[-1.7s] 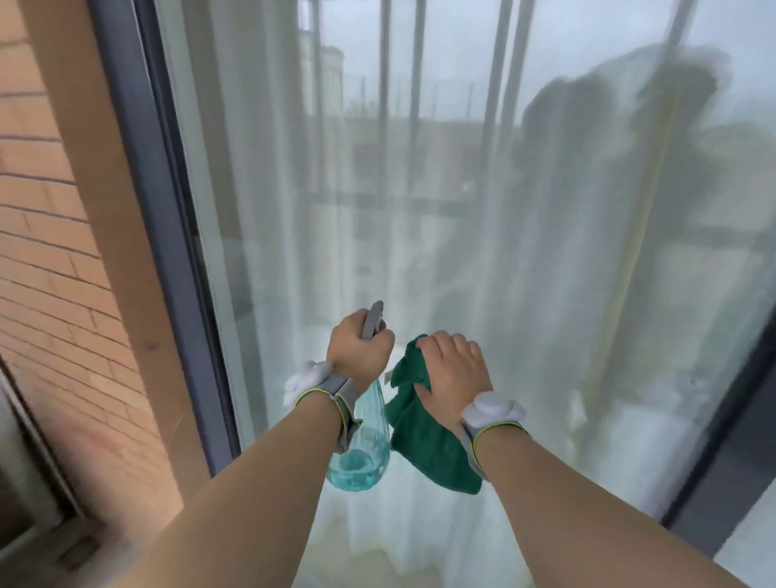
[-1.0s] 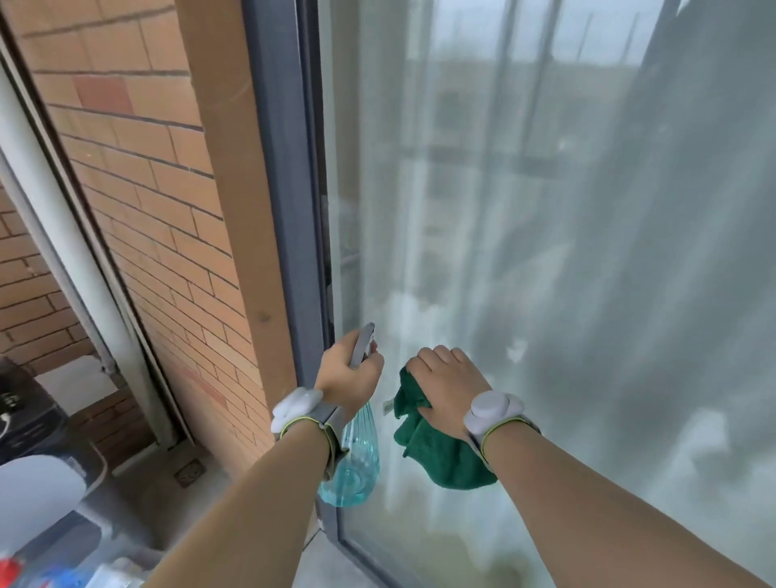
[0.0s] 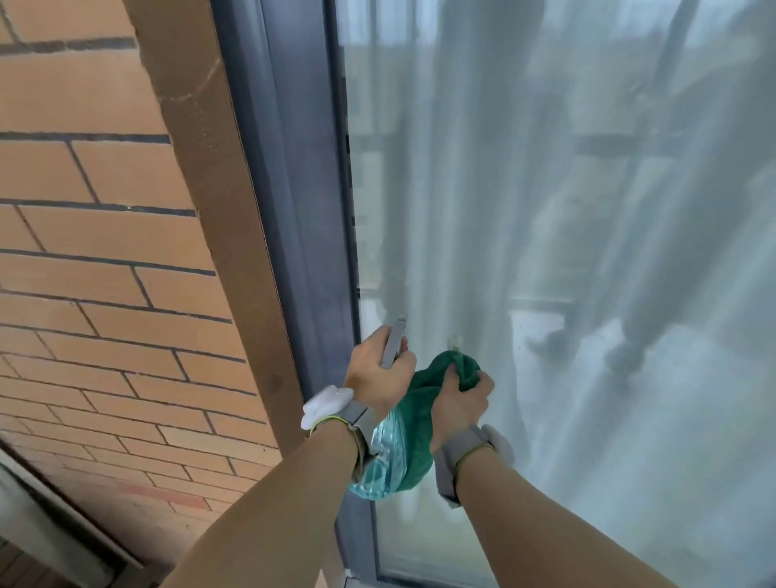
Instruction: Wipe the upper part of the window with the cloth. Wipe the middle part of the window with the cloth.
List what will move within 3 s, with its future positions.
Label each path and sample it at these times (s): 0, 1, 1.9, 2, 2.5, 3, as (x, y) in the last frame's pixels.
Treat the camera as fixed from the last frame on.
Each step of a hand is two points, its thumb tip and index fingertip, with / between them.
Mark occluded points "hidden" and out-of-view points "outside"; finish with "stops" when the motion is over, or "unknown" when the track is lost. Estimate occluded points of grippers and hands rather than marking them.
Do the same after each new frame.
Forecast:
teal spray bottle: (383, 443) (346, 439) (285, 427) (283, 432) (304, 429) (327, 423)
green cloth: (424, 406) (413, 385) (379, 302) (381, 306) (393, 343) (404, 365)
left hand: (401, 354)/(401, 356) (362, 342)/(361, 347) (290, 335)/(292, 338) (292, 339)/(294, 340) (317, 338)/(317, 342) (347, 328)/(347, 330)
right hand: (454, 366)/(469, 371) (387, 402)/(377, 369) (395, 274)/(366, 258) (395, 283)/(370, 261) (409, 348)/(387, 318) (421, 366)/(400, 349)

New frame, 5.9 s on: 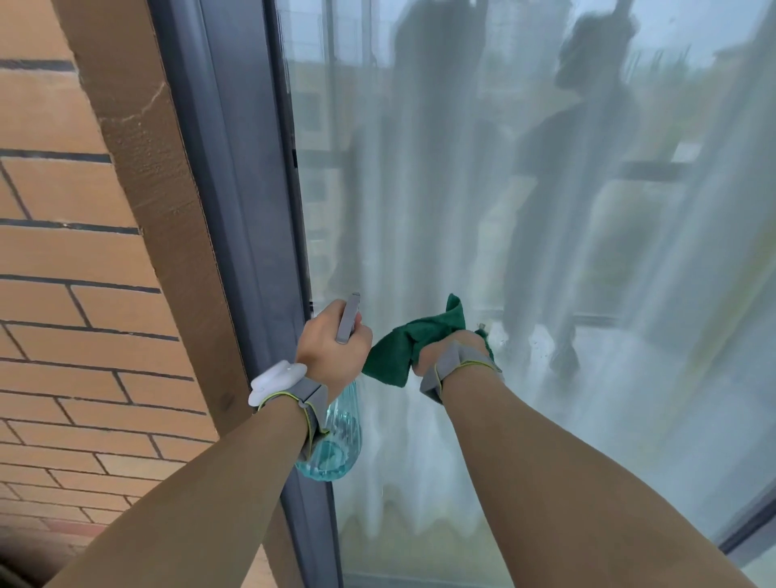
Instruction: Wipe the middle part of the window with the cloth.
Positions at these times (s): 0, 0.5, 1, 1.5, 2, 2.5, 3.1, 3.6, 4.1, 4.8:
teal spray bottle: (336, 418) (352, 401) (367, 412) (411, 454) (508, 475) (571, 485) (564, 472) (505, 457) (527, 472) (514, 466)
green cloth: (424, 342) (447, 289) (507, 328) (520, 416) (554, 448) (578, 460) (554, 433) (564, 394) (576, 350) (563, 351)
left hand: (356, 326)/(353, 332) (376, 310)/(374, 315) (392, 318)/(393, 323) (431, 356)/(429, 365) (519, 373)/(519, 380) (571, 383)/(568, 387) (568, 373)/(558, 375) (507, 359)/(501, 363) (526, 370)/(517, 372) (509, 360)/(504, 364)
right hand: (428, 363)/(439, 346) (452, 322)/(451, 317) (527, 328)/(545, 328) (552, 409)/(533, 404) (568, 410)/(546, 421) (594, 454)/(561, 424) (557, 420)/(541, 411) unknown

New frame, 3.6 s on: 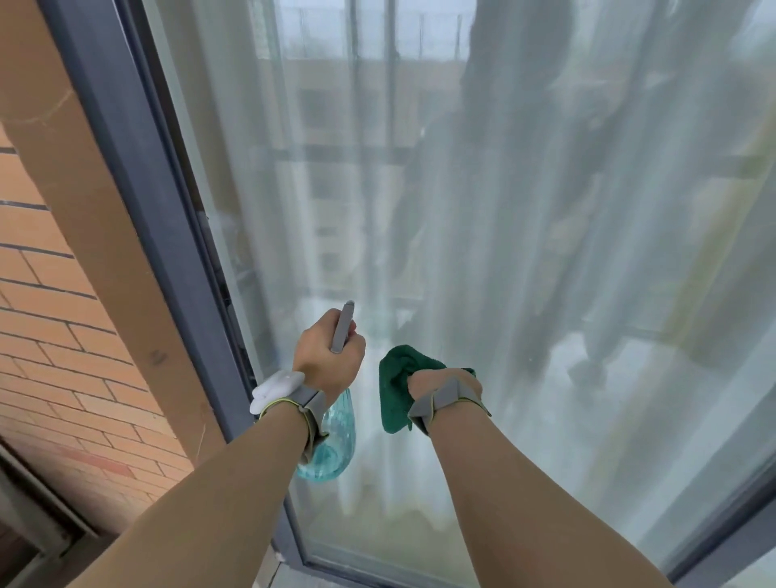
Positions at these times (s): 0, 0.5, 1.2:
teal spray bottle: (332, 422) (343, 436) (332, 430)
green cloth: (434, 378) (437, 335) (431, 336)

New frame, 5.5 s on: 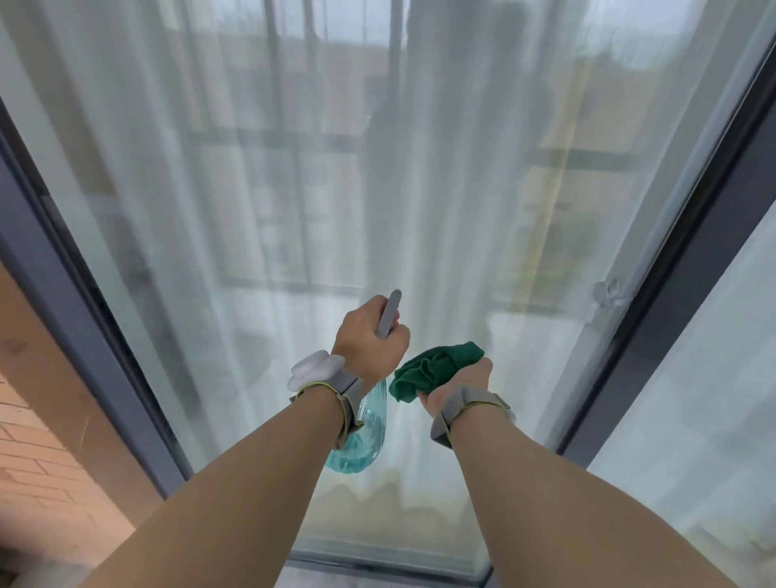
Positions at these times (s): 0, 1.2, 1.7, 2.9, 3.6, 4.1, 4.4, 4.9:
teal spray bottle: (365, 415) (301, 378) (245, 381) (233, 348) (348, 391) (489, 420) (487, 430) (430, 411)
green cloth: (434, 369) (412, 290) (362, 274) (343, 254) (436, 337) (508, 400) (511, 378) (503, 321)
left hand: (396, 326)/(397, 326) (322, 287)/(320, 290) (258, 288)/(257, 292) (240, 252)/(241, 256) (372, 305)/(372, 308) (520, 335)/(517, 339) (508, 333)/(507, 340) (452, 322)/(446, 322)
right hand: (468, 350)/(461, 357) (417, 274)/(436, 293) (332, 312)/(335, 281) (334, 286)/(321, 253) (418, 364)/(426, 333) (531, 372)/(510, 390) (540, 351)/(512, 368) (568, 342)/(548, 336)

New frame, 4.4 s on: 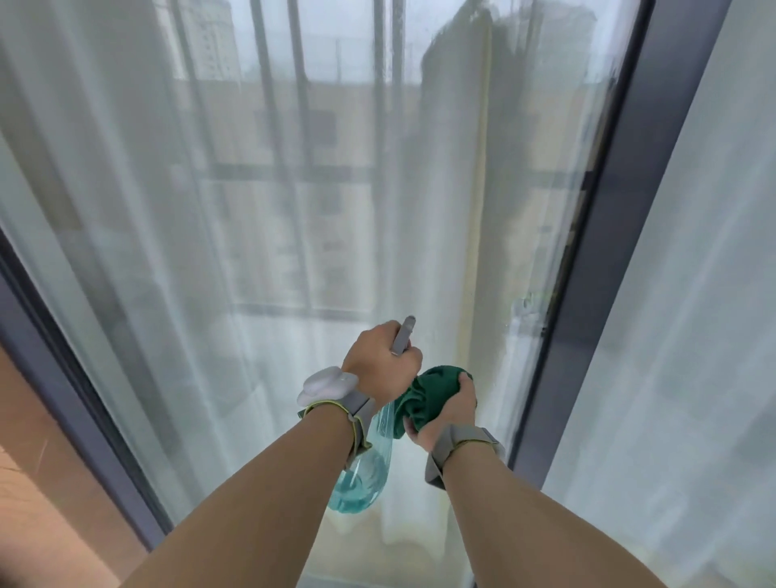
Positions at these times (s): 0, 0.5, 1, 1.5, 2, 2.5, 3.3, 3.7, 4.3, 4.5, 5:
teal spray bottle: (373, 449) (315, 428) (298, 432) (221, 446) (303, 428) (332, 437) (446, 456) (415, 439) (387, 424) (371, 419) (347, 423)
green cloth: (428, 396) (400, 337) (377, 299) (318, 301) (389, 303) (423, 323) (481, 418) (480, 368) (478, 283) (495, 283) (512, 279)
left hand: (404, 349)/(400, 356) (343, 338)/(341, 339) (300, 332)/(296, 340) (213, 343)/(212, 347) (310, 331)/(308, 335) (349, 335)/(345, 339) (490, 359)/(482, 366) (437, 349)/(432, 351) (408, 332)/(406, 333) (388, 329)/(386, 330) (361, 332)/(361, 332)
right hand: (454, 368)/(434, 387) (465, 357)/(442, 352) (403, 260)/(395, 289) (312, 336)/(300, 300) (384, 336)/(380, 300) (412, 356)/(416, 321) (480, 387)/(467, 395) unknown

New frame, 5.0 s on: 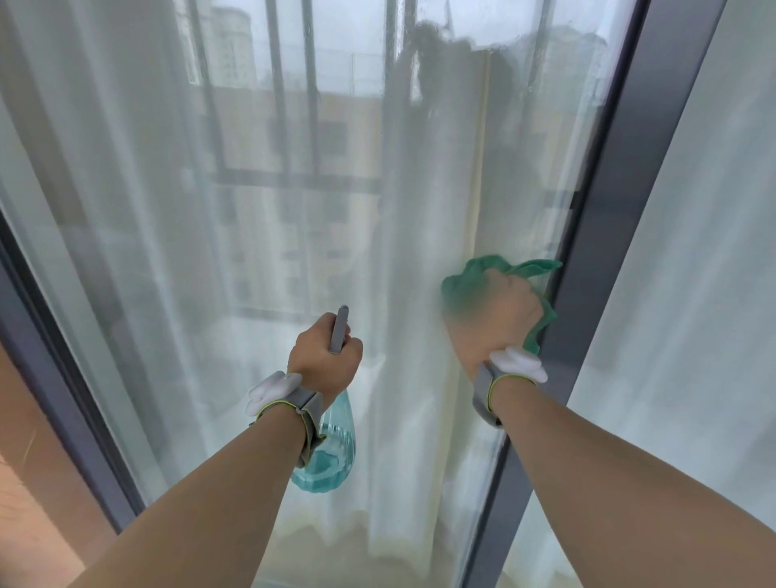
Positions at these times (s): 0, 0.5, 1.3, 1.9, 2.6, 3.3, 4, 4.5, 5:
teal spray bottle: (330, 429) (319, 434) (331, 451) (261, 435) (132, 466) (27, 511) (81, 543) (95, 537) (63, 477)
green cloth: (500, 295) (442, 312) (458, 335) (413, 384) (246, 419) (128, 490) (136, 541) (144, 536) (116, 448)
left hand: (349, 340)/(349, 340) (337, 352)/(333, 355) (347, 368)/(345, 372) (288, 357)/(286, 360) (168, 392)/(169, 393) (72, 443)/(77, 442) (112, 488)/(114, 487) (115, 479)/(116, 478) (75, 417)/(60, 421)
right hand: (452, 306)/(490, 275) (396, 327)/(424, 289) (432, 353)/(454, 318) (387, 375)/(438, 380) (228, 415)/(265, 405) (109, 464)/(151, 461) (127, 516)/(137, 527) (121, 519)/(143, 522) (101, 428)/(112, 432)

